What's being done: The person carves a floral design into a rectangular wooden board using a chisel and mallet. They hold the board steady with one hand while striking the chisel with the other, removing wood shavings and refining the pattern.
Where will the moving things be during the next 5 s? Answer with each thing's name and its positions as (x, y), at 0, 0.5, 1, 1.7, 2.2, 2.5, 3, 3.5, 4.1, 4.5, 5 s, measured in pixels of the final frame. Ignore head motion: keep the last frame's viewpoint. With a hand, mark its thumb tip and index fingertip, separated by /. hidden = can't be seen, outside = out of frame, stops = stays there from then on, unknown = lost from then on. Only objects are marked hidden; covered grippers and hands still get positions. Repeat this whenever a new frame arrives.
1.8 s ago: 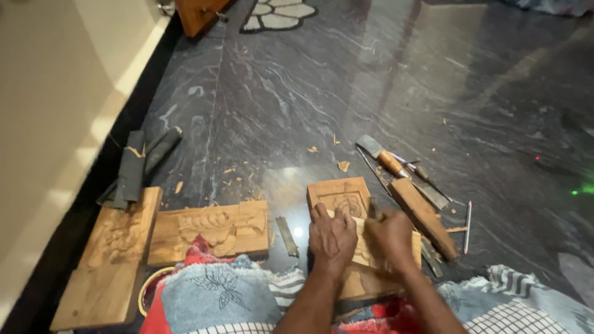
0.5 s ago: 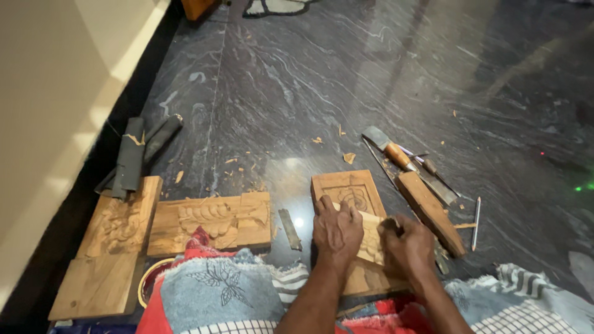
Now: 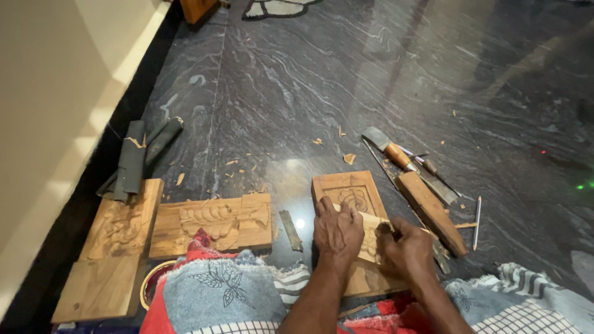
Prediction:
small pale carved wooden board: (370, 239) (370, 238) (375, 241) (375, 242) (373, 241) (371, 237) (372, 241) (395, 244) (383, 234) (383, 234) (381, 246)
folded piece of dark sandpaper: (385, 229) (388, 221) (415, 212) (393, 226) (390, 224) (388, 219) (393, 212) (467, 220) (474, 219) (472, 218) (461, 220)
left hand: (355, 210)/(344, 204) (354, 210)/(345, 204) (354, 210)/(344, 202) (355, 211)/(346, 205) (356, 211)/(345, 202) (353, 209)/(345, 204) (353, 210)/(344, 206) (377, 206)/(373, 192) (322, 172)/(332, 169) (327, 172)/(329, 166) (356, 199)/(348, 200)
right hand: (383, 223)/(384, 229) (383, 226)/(385, 227) (400, 218)/(403, 223) (385, 223)/(386, 226) (385, 222)/(386, 225) (385, 223)/(387, 230) (388, 222)/(389, 226) (448, 213)/(447, 215) (458, 211)/(453, 212) (457, 211)/(450, 213) (444, 214)/(441, 214)

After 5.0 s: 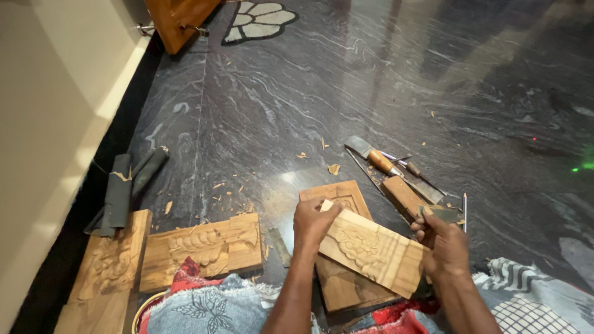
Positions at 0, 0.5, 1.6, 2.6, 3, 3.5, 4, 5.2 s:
small pale carved wooden board: (369, 249) (361, 253) (363, 258) stops
folded piece of dark sandpaper: (445, 215) (386, 222) (369, 222) (368, 223) (369, 220) (369, 223) (385, 216) (374, 225)
left hand: (340, 204)/(334, 206) (342, 213)/(310, 212) (332, 214)/(304, 207) (330, 216)/(306, 208) (327, 218)/(304, 206) (325, 221)/(305, 207) (341, 214)/(303, 210) (337, 214)/(301, 207)
right hand: (427, 210)/(425, 211) (376, 231)/(376, 233) (367, 231)/(377, 242) (365, 234)/(378, 241) (368, 235)/(381, 244) (364, 237)/(375, 245) (374, 231)/(377, 233) (367, 232)/(366, 234)

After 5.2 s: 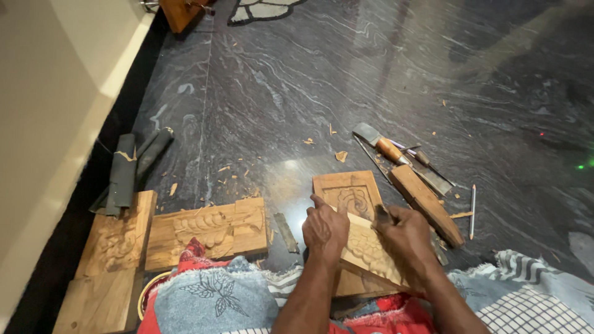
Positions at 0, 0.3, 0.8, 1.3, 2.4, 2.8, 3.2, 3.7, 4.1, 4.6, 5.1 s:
small pale carved wooden board: (369, 248) (368, 248) (367, 246) (368, 246) (369, 245) (371, 246) (367, 244) (365, 243) (366, 242) (364, 236) (372, 240)
folded piece of dark sandpaper: (382, 215) (379, 216) (381, 212) (382, 216) (385, 218) (409, 205) (382, 215) (383, 230) (391, 216) (380, 217) (412, 207)
left hand: (344, 204)/(308, 196) (343, 204)/(308, 196) (343, 206)/(308, 196) (342, 206)/(310, 196) (340, 205)/(309, 196) (341, 204)/(311, 197) (337, 202)/(310, 196) (333, 205)/(309, 198) (331, 203)/(310, 199) (331, 203)/(311, 200) (341, 201)/(305, 194)
right hand: (375, 222)/(375, 225) (376, 223)/(374, 225) (378, 222)/(379, 223) (380, 221)/(381, 218) (375, 230)/(376, 227) (402, 215)/(402, 217) (373, 228)/(377, 224) (374, 227)/(381, 231) (384, 227)/(388, 228) (376, 231)/(382, 234) (395, 214)/(397, 220)

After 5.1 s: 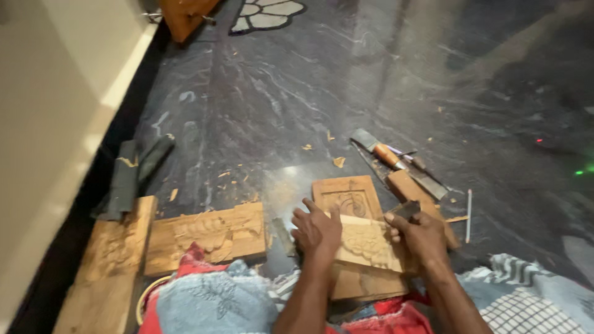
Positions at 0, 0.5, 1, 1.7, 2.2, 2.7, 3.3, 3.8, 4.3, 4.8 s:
small pale carved wooden board: (366, 242) (365, 236) (365, 234) (368, 230) (366, 226) (367, 229) (369, 233) (371, 236) (365, 236) (366, 236)
folded piece of dark sandpaper: (405, 210) (385, 216) (385, 218) (373, 222) (371, 221) (369, 224) (374, 227) (407, 211) (384, 217) (366, 220)
left hand: (335, 204)/(300, 197) (372, 274)/(346, 212) (375, 269)/(347, 211) (375, 261)/(350, 211) (356, 227)/(349, 209) (369, 262)/(347, 221) (372, 262)/(349, 215) (367, 270)/(350, 208) stops
right hand: (388, 217)/(390, 223) (374, 224)/(386, 225) (378, 225)/(378, 222) (370, 220)/(379, 219) (370, 224)/(379, 220) (373, 226)/(378, 222) (370, 225)/(378, 225) (387, 212)/(388, 215) (373, 220)/(378, 223) (369, 220)/(375, 217)

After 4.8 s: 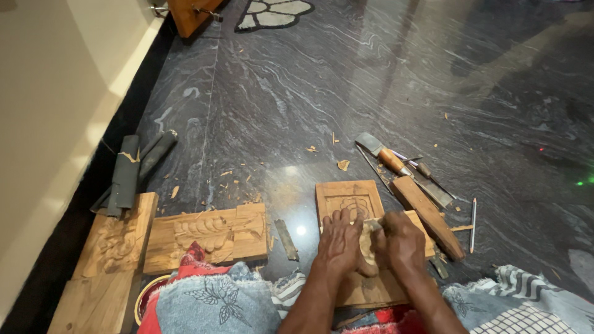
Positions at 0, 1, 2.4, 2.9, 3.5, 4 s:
folded piece of dark sandpaper: (376, 226) (403, 210) (430, 207) (454, 231) (458, 224) (452, 225)
left hand: (372, 276)/(360, 211) (364, 275)/(364, 217) (372, 282)/(370, 216) (345, 230)/(327, 240) (340, 194)/(337, 201) (337, 199)/(338, 211)
right hand: (379, 227)/(385, 223) (394, 221)/(397, 223) (417, 220)/(425, 228) (439, 234)/(432, 234) (455, 222)/(447, 219) (445, 224)/(437, 222)

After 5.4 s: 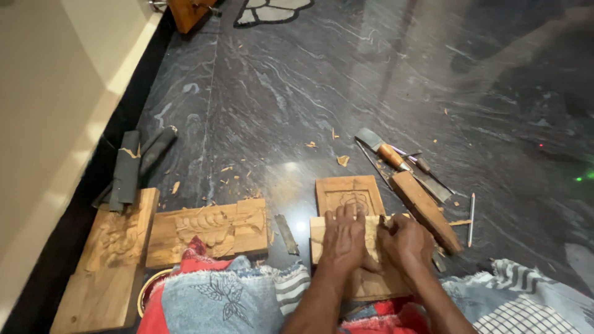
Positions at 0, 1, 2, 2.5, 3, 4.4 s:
folded piece of dark sandpaper: (386, 224) (379, 209) (378, 212) (389, 230) (375, 211) (383, 221)
left hand: (379, 272)/(359, 210) (379, 254)/(364, 224) (374, 231)/(367, 227) (367, 228)/(364, 224) (380, 260)/(365, 228) (380, 269)/(366, 228)
right hand: (380, 228)/(390, 229) (381, 211)/(389, 214) (385, 218)/(389, 218) (382, 222)/(388, 221) (384, 221)/(386, 221) (384, 231)/(389, 224)

